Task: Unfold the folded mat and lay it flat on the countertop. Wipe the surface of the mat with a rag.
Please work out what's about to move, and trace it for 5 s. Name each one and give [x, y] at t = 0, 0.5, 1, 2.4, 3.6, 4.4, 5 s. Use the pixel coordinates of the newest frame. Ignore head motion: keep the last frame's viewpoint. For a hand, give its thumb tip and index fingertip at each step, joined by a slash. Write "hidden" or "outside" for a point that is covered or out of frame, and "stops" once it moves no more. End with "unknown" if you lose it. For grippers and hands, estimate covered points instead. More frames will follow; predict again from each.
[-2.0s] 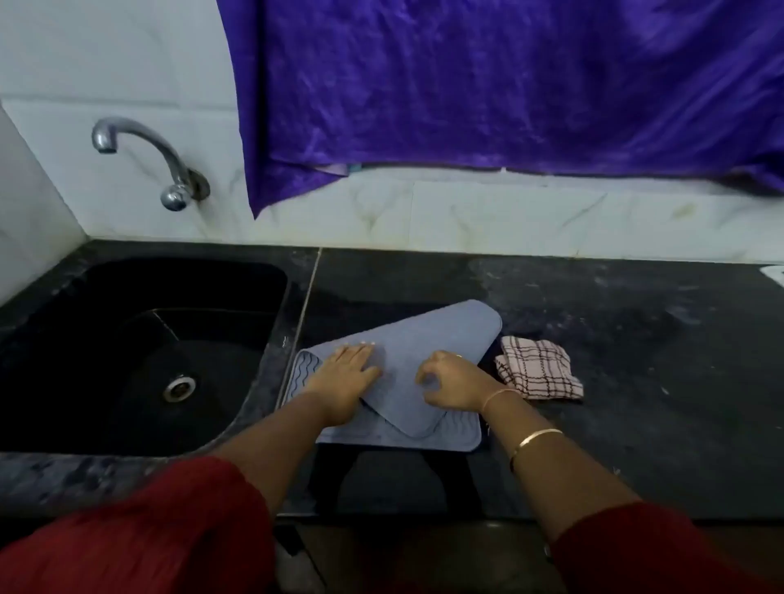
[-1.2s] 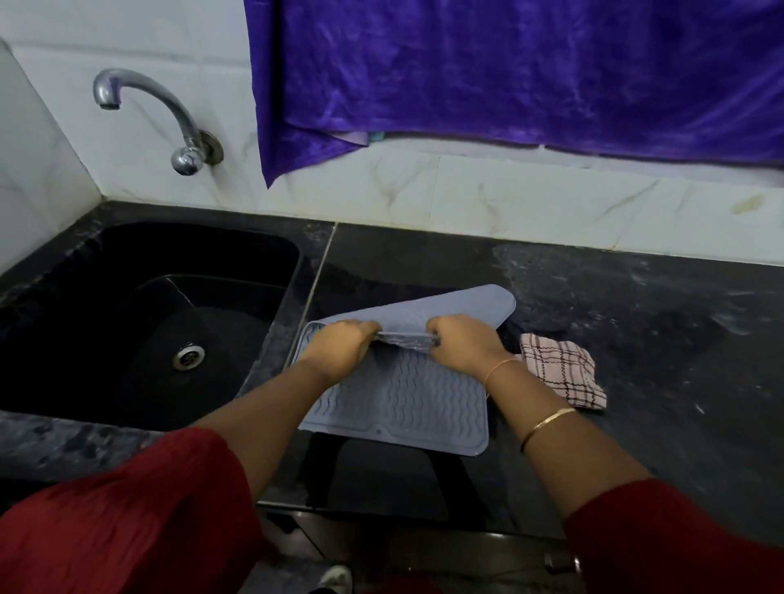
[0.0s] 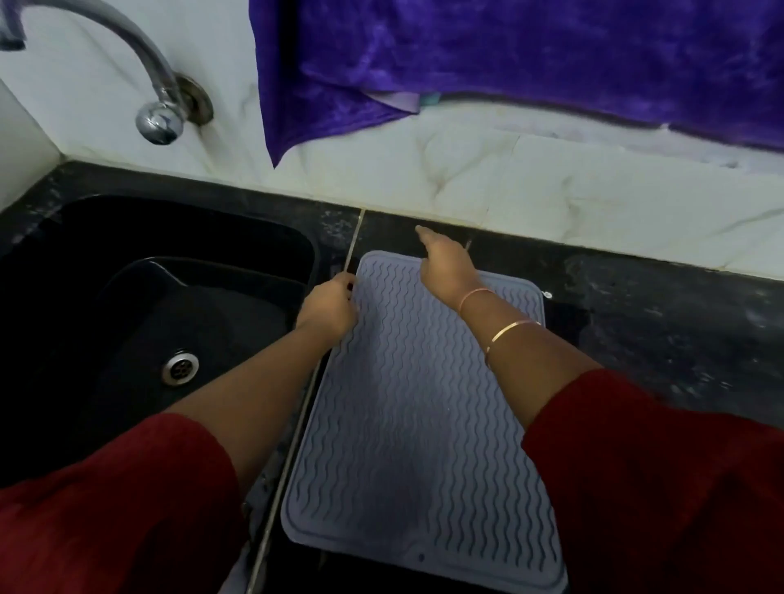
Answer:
grey-blue silicone mat: [426, 398] [432, 399] [433, 402] [427, 394] [423, 380] [426, 391] [425, 391]
pink checkered rag: [658, 465] [658, 465] [681, 479] [431, 284] [429, 277] [389, 310] [381, 247]
left hand: [356, 301]/[354, 281] [358, 343]/[363, 327] [404, 387]/[407, 375] [341, 364]/[341, 349] [337, 366]/[334, 345] stops
right hand: [429, 265]/[421, 228] [494, 339]/[488, 319] [605, 420]/[644, 426] [376, 316]/[371, 302] [377, 284]/[364, 264] [374, 309]/[384, 283] [383, 263]/[381, 236]

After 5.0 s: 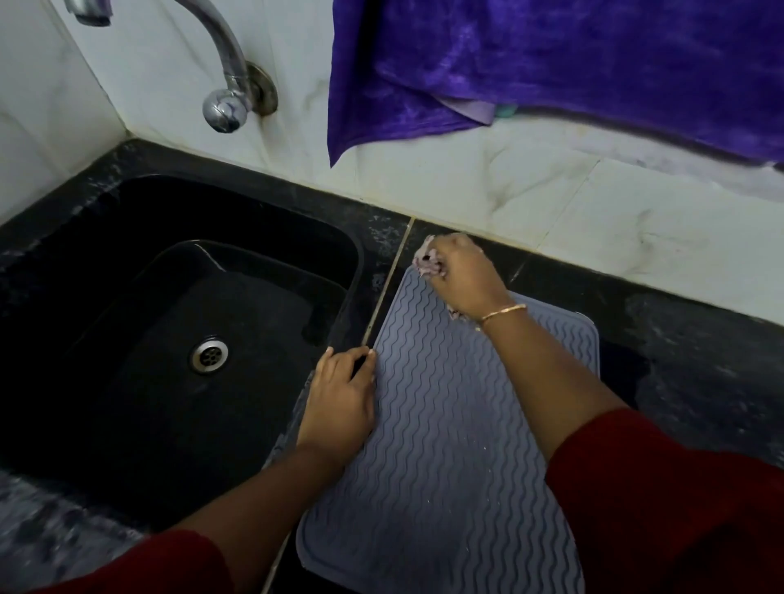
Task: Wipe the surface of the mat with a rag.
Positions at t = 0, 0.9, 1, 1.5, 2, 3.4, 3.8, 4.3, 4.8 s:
pink checkered rag: [431, 262] [386, 324] [381, 338] [402, 296] [403, 284] [386, 360] [368, 390] [391, 370] [366, 437]
left hand: [368, 386]/[368, 355] [369, 381]/[369, 359] [368, 382]/[369, 360] [369, 383]/[367, 359] [368, 380]/[368, 358] [370, 385]/[368, 359] [352, 413]/[362, 386] [380, 357]/[407, 307] [384, 345]/[403, 310]
right hand: [431, 279]/[432, 250] [406, 323]/[399, 298] [403, 333]/[394, 308] [406, 302]/[412, 291] [416, 297]/[413, 277] [396, 370]/[392, 346] [381, 397]/[378, 378] [400, 375]/[390, 364] [386, 441]/[363, 424]

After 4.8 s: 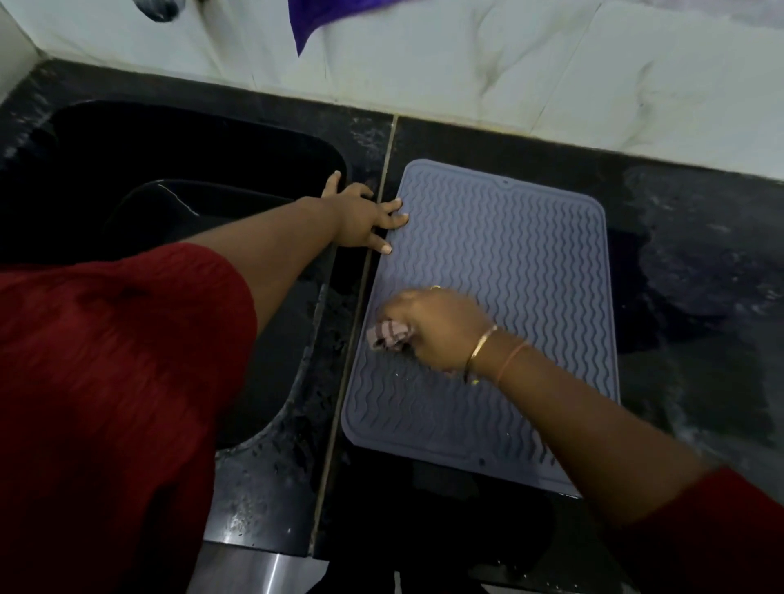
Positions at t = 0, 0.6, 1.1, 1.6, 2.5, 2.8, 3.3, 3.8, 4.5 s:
grey-blue silicone mat: [490, 312] [492, 308] [492, 307] [489, 309] [491, 312] [489, 318] [485, 330] stops
pink checkered rag: [391, 336] [375, 405] [365, 368] [394, 301] [402, 357] [412, 350] [430, 277] [420, 220] [415, 256]
right hand: [411, 335]/[385, 325] [397, 401]/[358, 386] [380, 373]/[359, 357] [413, 309]/[398, 290] [422, 365]/[398, 350] [411, 356]/[393, 349] [432, 279]/[420, 275] [438, 220]/[421, 201] [422, 255]/[410, 245]

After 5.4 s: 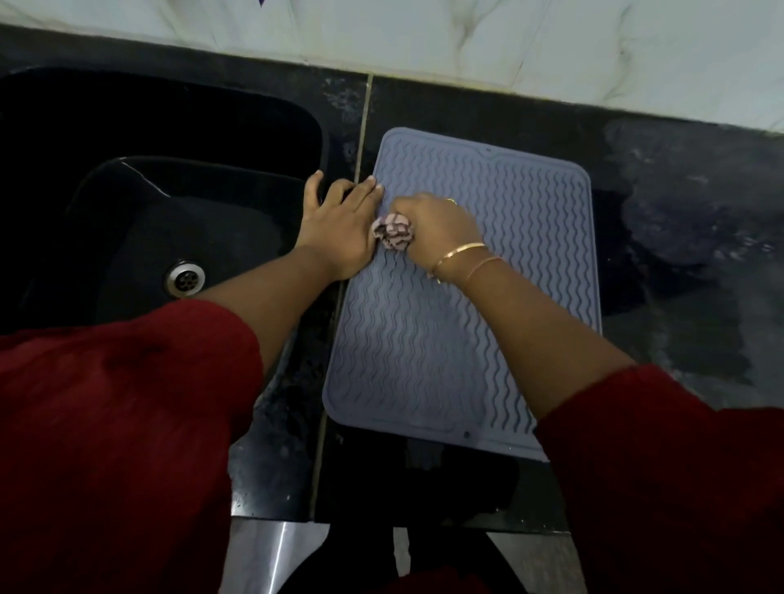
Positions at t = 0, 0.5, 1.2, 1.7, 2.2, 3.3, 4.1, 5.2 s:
grey-blue silicone mat: [472, 288] [473, 284] [472, 286] [474, 286] [475, 285] [474, 285] [473, 291] [465, 309]
pink checkered rag: [393, 231] [390, 302] [387, 300] [383, 366] [356, 402] [388, 332] [396, 318] [407, 200]
left hand: [377, 223]/[374, 183] [374, 220]/[372, 185] [370, 229]/[372, 195] [364, 223]/[377, 205] [361, 227]/[380, 202] [356, 238]/[378, 203] [357, 239]/[377, 205] [388, 220]/[390, 135]
right hand: [396, 234]/[390, 218] [403, 310]/[383, 303] [399, 312]/[375, 298] [397, 374]/[365, 365] [373, 403]/[344, 382] [401, 345]/[372, 329] [410, 329]/[389, 312] [422, 196]/[408, 176]

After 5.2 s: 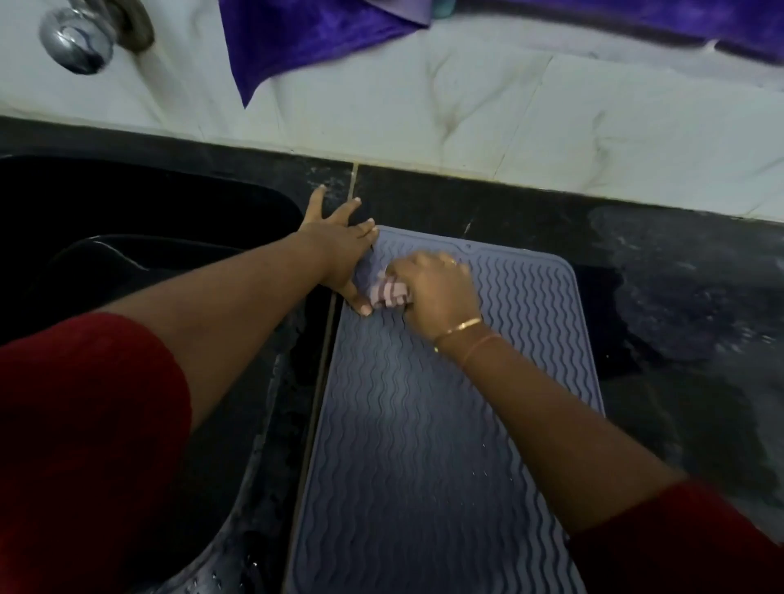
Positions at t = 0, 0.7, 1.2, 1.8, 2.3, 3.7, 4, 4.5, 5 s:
grey-blue silicone mat: [456, 410] [458, 411] [461, 411] [466, 410] [466, 401] [465, 408] [454, 406] [449, 395] [448, 395]
pink checkered rag: [391, 293] [398, 337] [391, 330] [391, 347] [394, 331] [378, 369] [387, 524] [380, 461] [392, 429]
left hand: [370, 313]/[374, 223] [374, 316]/[375, 221] [372, 318]/[368, 224] [371, 319]/[395, 237] [369, 321]/[394, 237] [372, 324]/[394, 239] stops
right hand: [406, 290]/[392, 268] [406, 343]/[389, 325] [406, 329]/[389, 305] [406, 346]/[390, 322] [405, 336]/[394, 312] [381, 379]/[382, 359] [386, 529]/[367, 494] [377, 469]/[373, 447] [394, 436]/[393, 405]

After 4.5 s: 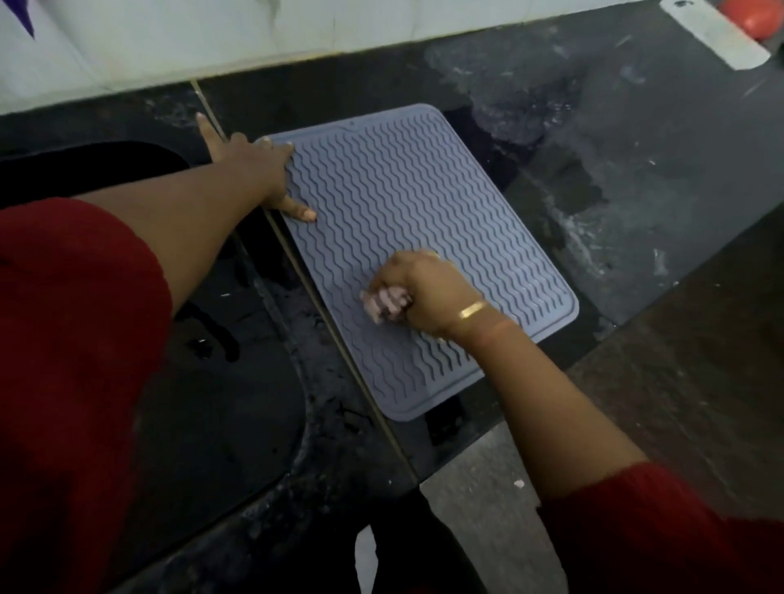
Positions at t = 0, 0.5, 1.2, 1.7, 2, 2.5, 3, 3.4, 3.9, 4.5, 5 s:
grey-blue silicone mat: [402, 245] [402, 245] [400, 246] [415, 253] [418, 265] [417, 250] [415, 249] [417, 250] [416, 252] [412, 256] [415, 266]
pink checkered rag: [387, 304] [383, 277] [385, 318] [423, 249] [334, 158] [331, 125] [370, 206] [343, 174] [328, 154] [340, 139] [407, 264]
left hand: [318, 220]/[291, 141] [318, 222]/[289, 143] [317, 220]/[289, 144] [319, 227]/[292, 140] [314, 227]/[304, 133] [315, 226]/[307, 132] [314, 226]/[307, 128] [316, 225]/[307, 128] [313, 221]/[309, 130] [305, 187]/[310, 136] [298, 215]/[307, 152]
right hand: [390, 307]/[376, 301] [389, 278]/[372, 263] [390, 319]/[372, 299] [432, 262]/[401, 234] [346, 159]/[337, 140] [344, 133]/[327, 114] [377, 203]/[354, 182] [348, 172]/[334, 156] [336, 156]/[324, 140] [344, 142]/[332, 130] [408, 260]/[384, 252]

